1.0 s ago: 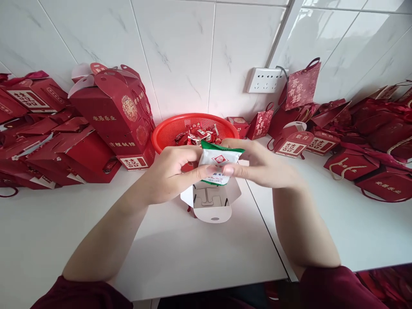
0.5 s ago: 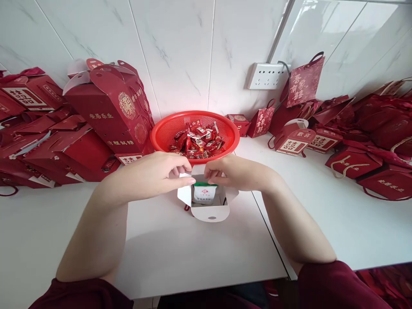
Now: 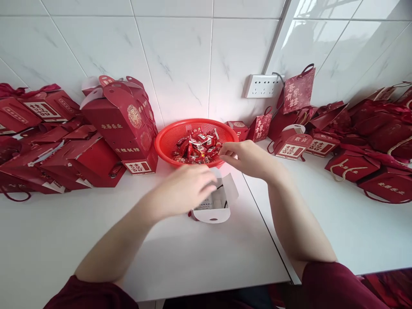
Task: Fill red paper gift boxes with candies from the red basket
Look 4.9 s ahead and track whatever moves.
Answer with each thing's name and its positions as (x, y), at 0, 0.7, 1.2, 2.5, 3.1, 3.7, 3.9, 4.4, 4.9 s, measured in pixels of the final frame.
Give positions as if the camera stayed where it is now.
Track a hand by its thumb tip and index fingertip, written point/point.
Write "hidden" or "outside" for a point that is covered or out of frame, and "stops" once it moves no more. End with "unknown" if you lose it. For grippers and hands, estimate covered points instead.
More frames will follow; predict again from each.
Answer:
red and gold candy: hidden hidden hidden hidden hidden hidden hidden (202, 151) (207, 162)
left hand: (215, 186)/(216, 189) (229, 213)/(215, 211) (247, 281)/(259, 276) (234, 291)/(255, 289) (238, 285)/(249, 287) (239, 282)/(255, 282) (238, 284)/(250, 284) (237, 286)/(254, 289) (234, 293)/(259, 294)
right hand: (224, 157)/(223, 161) (204, 167)/(201, 162) (209, 157)/(202, 153) (210, 146)/(205, 148) (207, 162)/(207, 168) (201, 158)/(194, 161) (205, 165)/(196, 166) (201, 152)/(198, 151) (210, 164)/(212, 167)

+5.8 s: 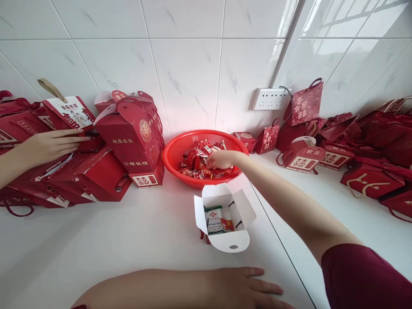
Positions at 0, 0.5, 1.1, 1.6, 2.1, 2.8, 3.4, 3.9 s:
red gift box with round-holed flaps: (223, 219) (223, 219) (223, 219) (223, 219) (224, 220) (219, 226) (219, 231) (218, 230)
orange-red wrapped candy: hidden hidden (206, 160) (237, 222) (237, 222) hidden hidden hidden
right hand: (213, 164)/(210, 168) (205, 175)/(207, 171) (207, 166)/(210, 165) (233, 184)/(227, 178) (248, 196)/(233, 194) (228, 218)/(230, 189) (230, 230)/(223, 217) (229, 229)/(219, 224)

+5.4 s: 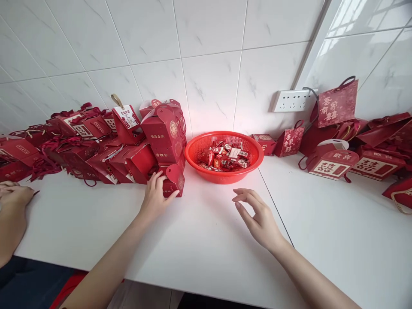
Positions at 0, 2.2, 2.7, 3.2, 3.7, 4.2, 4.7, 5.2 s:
red gift box with round-holed flaps: (172, 181) (166, 173) stops
red gift box with slotted flaps: (331, 161) (331, 161) (328, 152) (314, 170) (228, 195) (226, 202) (217, 215) (210, 210)

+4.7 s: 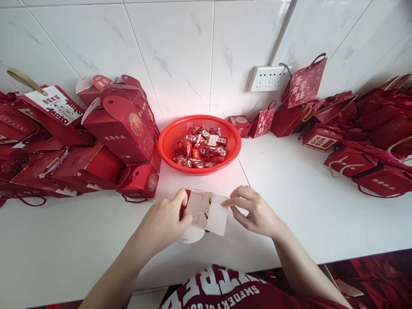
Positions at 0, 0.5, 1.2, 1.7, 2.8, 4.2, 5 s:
red gift box with slotted flaps: (201, 213) (194, 208) (201, 210) (211, 208) (207, 214) (206, 209) (208, 211)
left hand: (181, 213)/(182, 210) (167, 209)/(163, 215) (188, 203)/(176, 214) unknown
right hand: (234, 206)/(223, 207) (217, 197)/(222, 201) (215, 201)/(222, 216) (215, 194)/(209, 188) (228, 164)/(238, 174) (210, 154)/(198, 149) (209, 161)/(203, 162)

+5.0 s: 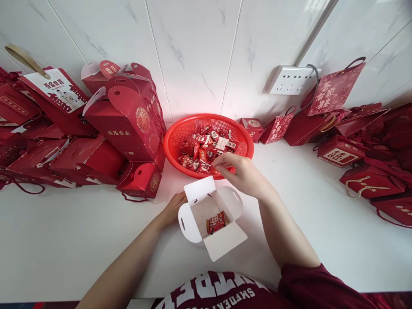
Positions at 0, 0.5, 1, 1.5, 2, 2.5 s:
red and white candy packet: hidden hidden hidden hidden (216, 157) (225, 181)
left hand: (195, 199)/(197, 204) (195, 200)/(199, 196) (196, 201)/(199, 196) (195, 201)/(198, 194) (195, 200)/(201, 192) (186, 207)/(193, 202)
right hand: (220, 169)/(214, 169) (226, 159)/(227, 166) (225, 160)/(225, 166) (200, 173)/(201, 173) (212, 164)/(209, 156) (225, 189)/(219, 180)

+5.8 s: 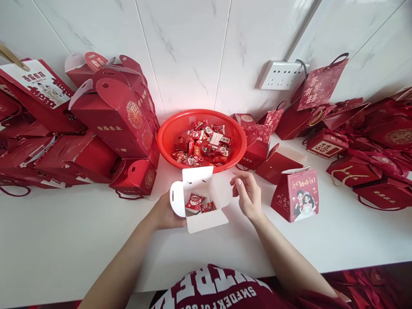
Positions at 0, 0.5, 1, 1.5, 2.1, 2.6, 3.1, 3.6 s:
red gift box with slotted flaps: (201, 199) (202, 201) (202, 202) (204, 205) (206, 206) (205, 204) (205, 203) (201, 200)
small orange-red wrapped candy: hidden hidden hidden (208, 155) (219, 171) (214, 167) (248, 218) hidden
right hand: (238, 179)/(233, 174) (209, 160)/(210, 160) (205, 172)/(206, 172) (213, 159)/(203, 150) (221, 180)/(210, 158) (220, 172)/(209, 158) (221, 159)/(208, 158) (266, 245)/(265, 235)

